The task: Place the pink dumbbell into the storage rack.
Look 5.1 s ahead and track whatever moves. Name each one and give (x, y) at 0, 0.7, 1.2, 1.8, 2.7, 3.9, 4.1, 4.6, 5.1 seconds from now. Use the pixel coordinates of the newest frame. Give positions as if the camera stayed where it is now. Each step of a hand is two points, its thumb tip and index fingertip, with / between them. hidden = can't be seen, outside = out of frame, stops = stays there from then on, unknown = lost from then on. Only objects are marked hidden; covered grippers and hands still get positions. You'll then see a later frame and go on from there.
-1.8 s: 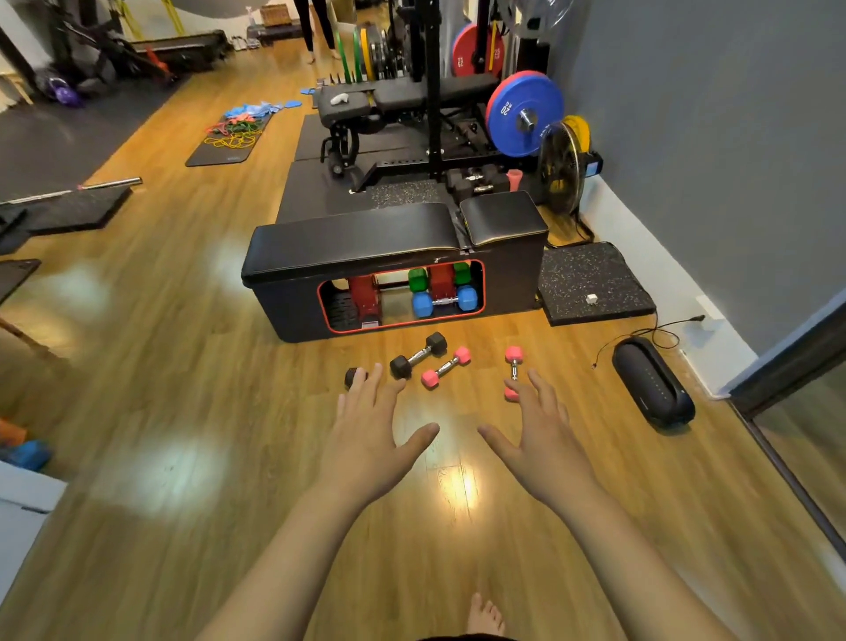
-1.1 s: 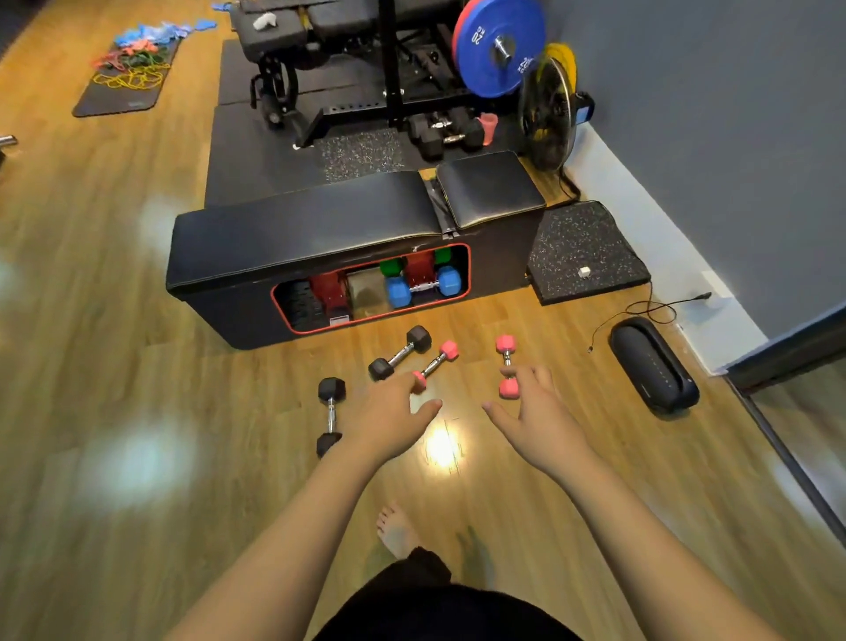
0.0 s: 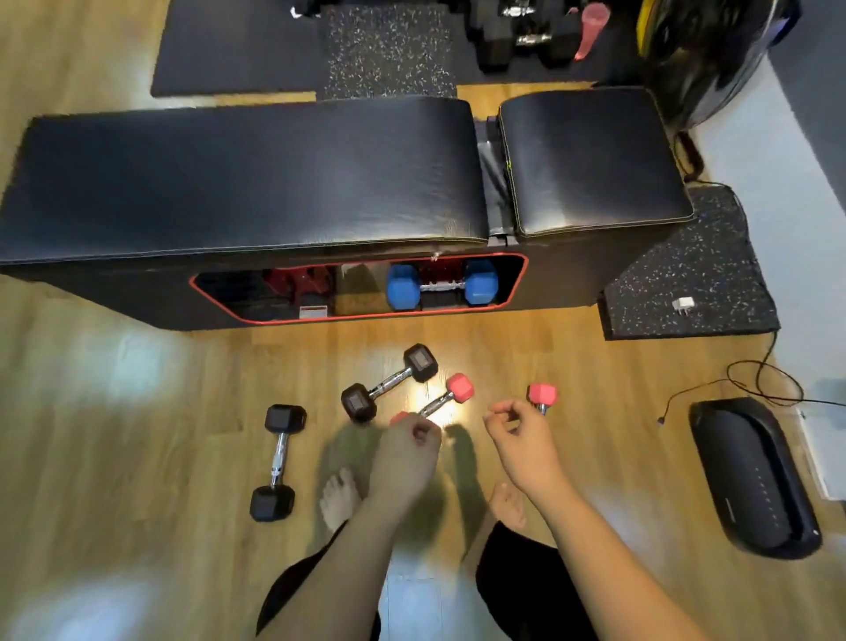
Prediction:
small pink dumbbell: (435, 404) (433, 408) (438, 387) (441, 301) (438, 272) stops
larger pink dumbbell: (542, 407) (542, 407) (542, 407) (542, 407) hidden (539, 429) (534, 429) (473, 387) (472, 387)
left hand: (436, 430)/(439, 435) (422, 409)/(436, 408) (425, 389)/(435, 388) (431, 306)/(438, 301) (446, 286)/(445, 272) (534, 438)/(536, 433) (532, 442)/(534, 428) (472, 388)/(475, 381) (464, 383)/(473, 394)
right hand: (486, 419)/(488, 419) (443, 393)/(442, 401) (454, 378)/(448, 383) (460, 296)/(452, 297) (457, 279)/(452, 273) (536, 423)/(538, 431) (528, 421)/(531, 428) (474, 383)/(472, 387) (484, 379)/(480, 385)

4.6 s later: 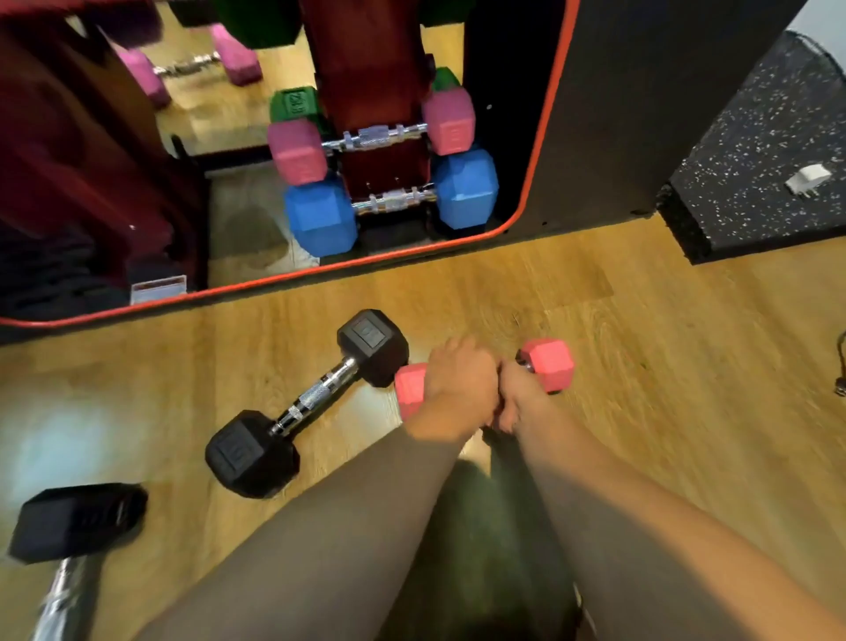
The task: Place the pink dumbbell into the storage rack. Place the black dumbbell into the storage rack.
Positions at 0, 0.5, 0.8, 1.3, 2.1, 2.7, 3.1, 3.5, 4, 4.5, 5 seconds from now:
larger pink dumbbell: (484, 378) (481, 379) (482, 379) (492, 362) (459, 222) (386, 91) (392, 77) (392, 77) (381, 79) stops
left hand: (484, 376)/(488, 363) (466, 371)/(487, 390) (459, 366)/(480, 374) (465, 362)/(485, 366) (428, 217)/(438, 222) (352, 84)/(358, 73) (360, 89)/(355, 62) (359, 91)/(351, 72) (364, 98)/(346, 77) (333, 233)/(339, 224) (282, 405)/(319, 414)
right hand: (486, 367)/(485, 374) (503, 358)/(498, 370) (501, 356)/(492, 363) (513, 341)/(509, 357) (489, 188)/(466, 204) (385, 62)/(361, 54) (388, 23)/(356, 19) (390, 25)/(356, 26) (395, 43)/(366, 45) (334, 221)/(326, 222) (288, 403)/(294, 419)

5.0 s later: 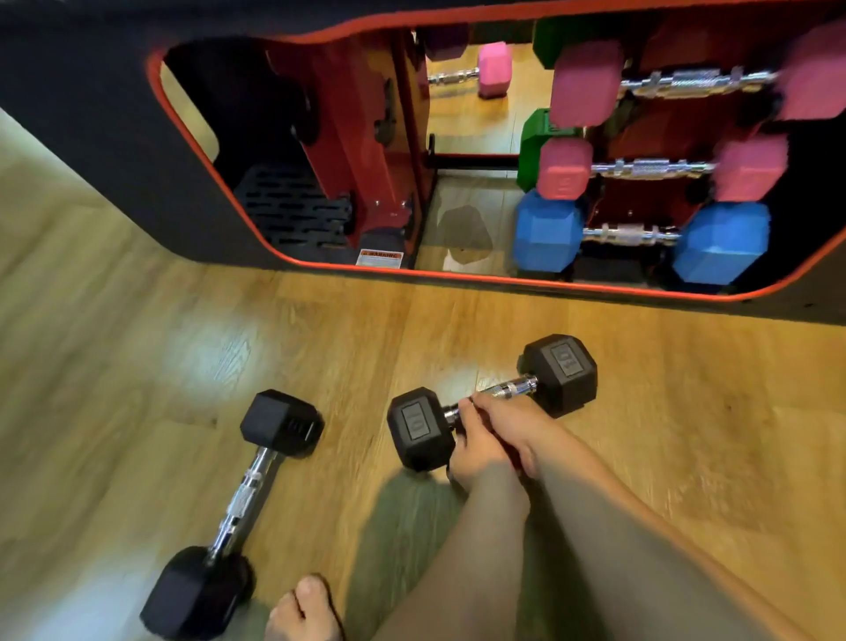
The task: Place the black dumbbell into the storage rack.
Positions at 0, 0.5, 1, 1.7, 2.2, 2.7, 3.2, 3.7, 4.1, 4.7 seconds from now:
black hex dumbbell: (493, 399) (490, 399) (437, 345) (379, 236) (377, 228) (378, 209) stops
left hand: (467, 398)/(496, 419) (467, 399)/(485, 398) (408, 336)/(422, 340) (354, 229)/(371, 234) (359, 222)/(364, 215) (362, 222)/(368, 206) (345, 220)/(359, 212) (250, 312)/(274, 317) (227, 507)/(247, 488) (217, 524)/(269, 483)
right hand: (472, 398)/(469, 414) (512, 378)/(500, 387) (459, 332)/(450, 343) (386, 233)/(380, 227) (380, 234)/(375, 221) (377, 204)/(364, 197) (362, 211)/(349, 211) (267, 292)/(263, 290) (233, 469)/(224, 485) (248, 466)/(248, 484)

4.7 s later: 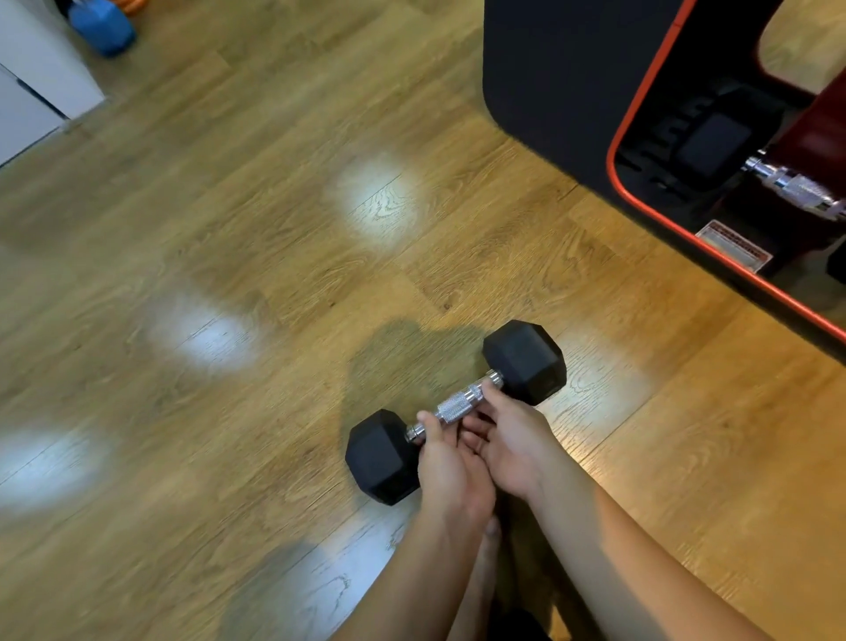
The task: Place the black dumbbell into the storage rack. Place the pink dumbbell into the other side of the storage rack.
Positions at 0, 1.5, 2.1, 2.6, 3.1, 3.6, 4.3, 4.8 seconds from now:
black hex dumbbell: (456, 406) outside outside outside outside outside hidden hidden
left hand: (424, 410)/(474, 402) outside outside outside outside unknown
right hand: (478, 381)/(463, 393) outside outside outside outside unknown

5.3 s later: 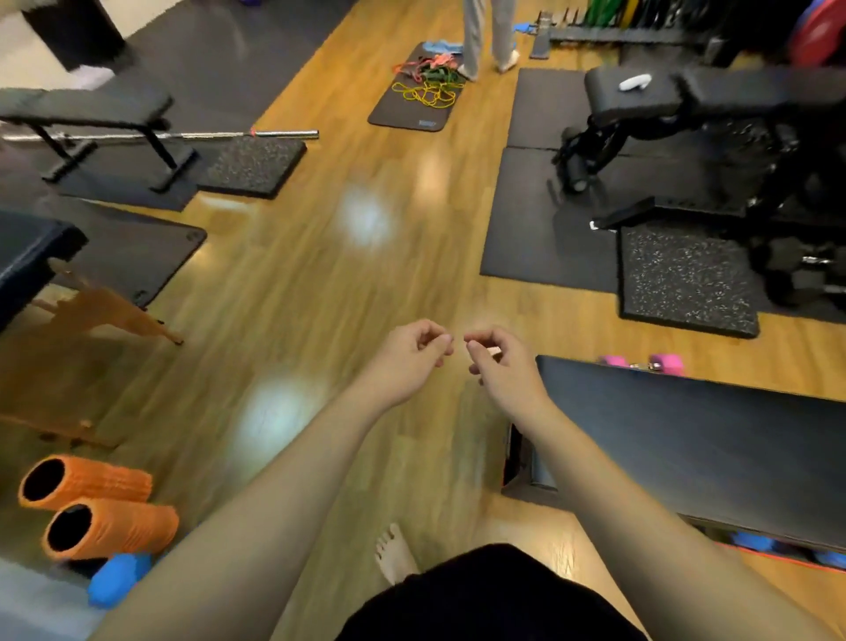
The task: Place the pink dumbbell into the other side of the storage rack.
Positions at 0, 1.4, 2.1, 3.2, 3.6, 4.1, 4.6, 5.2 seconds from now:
left hand: (445, 339)/(452, 346) (619, 135)/(618, 141) (724, 162)/(720, 170) (747, 270)/(742, 275) (672, 327)/(670, 326) (649, 365)/(640, 365) (653, 366)/(645, 370) (650, 379)/(646, 384)
right hand: (470, 340)/(463, 339) (625, 150)/(625, 149) (710, 190)/(708, 191) (727, 279)/(728, 282) (661, 330)/(661, 336) (639, 353)/(641, 358) (644, 355)/(651, 365) (643, 360)/(652, 379)

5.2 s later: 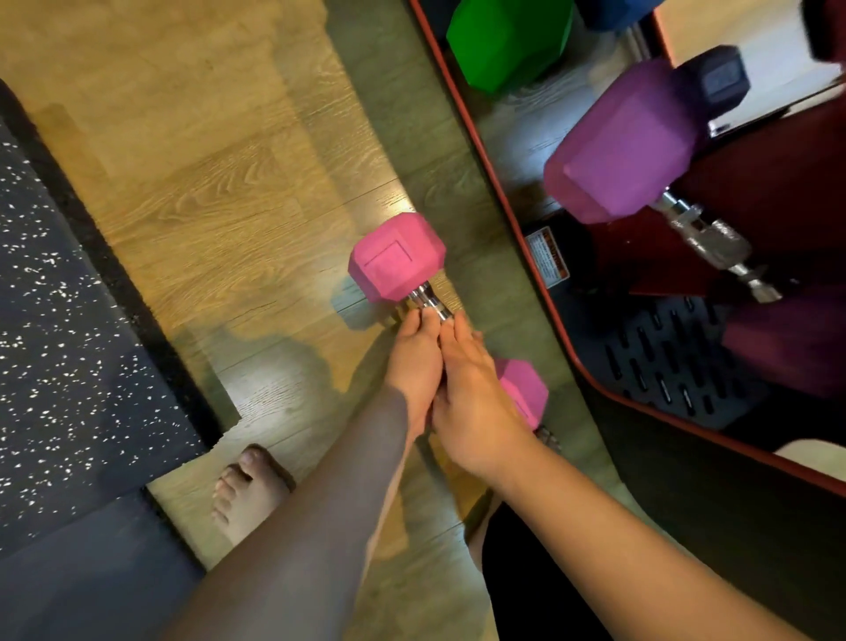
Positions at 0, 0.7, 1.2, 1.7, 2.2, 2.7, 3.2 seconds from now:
magenta-pink dumbbell: (447, 324) (573, 285) (588, 267) (614, 271) (622, 264) (620, 265) hidden
left hand: (436, 314)/(453, 316) (562, 293)/(577, 279) (579, 269)/(595, 253) (592, 255)/(610, 244) (592, 255)/(611, 241) (582, 270)/(581, 254) (635, 198)/(636, 220)
right hand: (434, 382)/(436, 312) (560, 333)/(568, 271) (563, 322)/(573, 273) (560, 300)/(595, 241) (563, 303)/(580, 251) (567, 284)/(588, 238) (689, 236)/(651, 244)

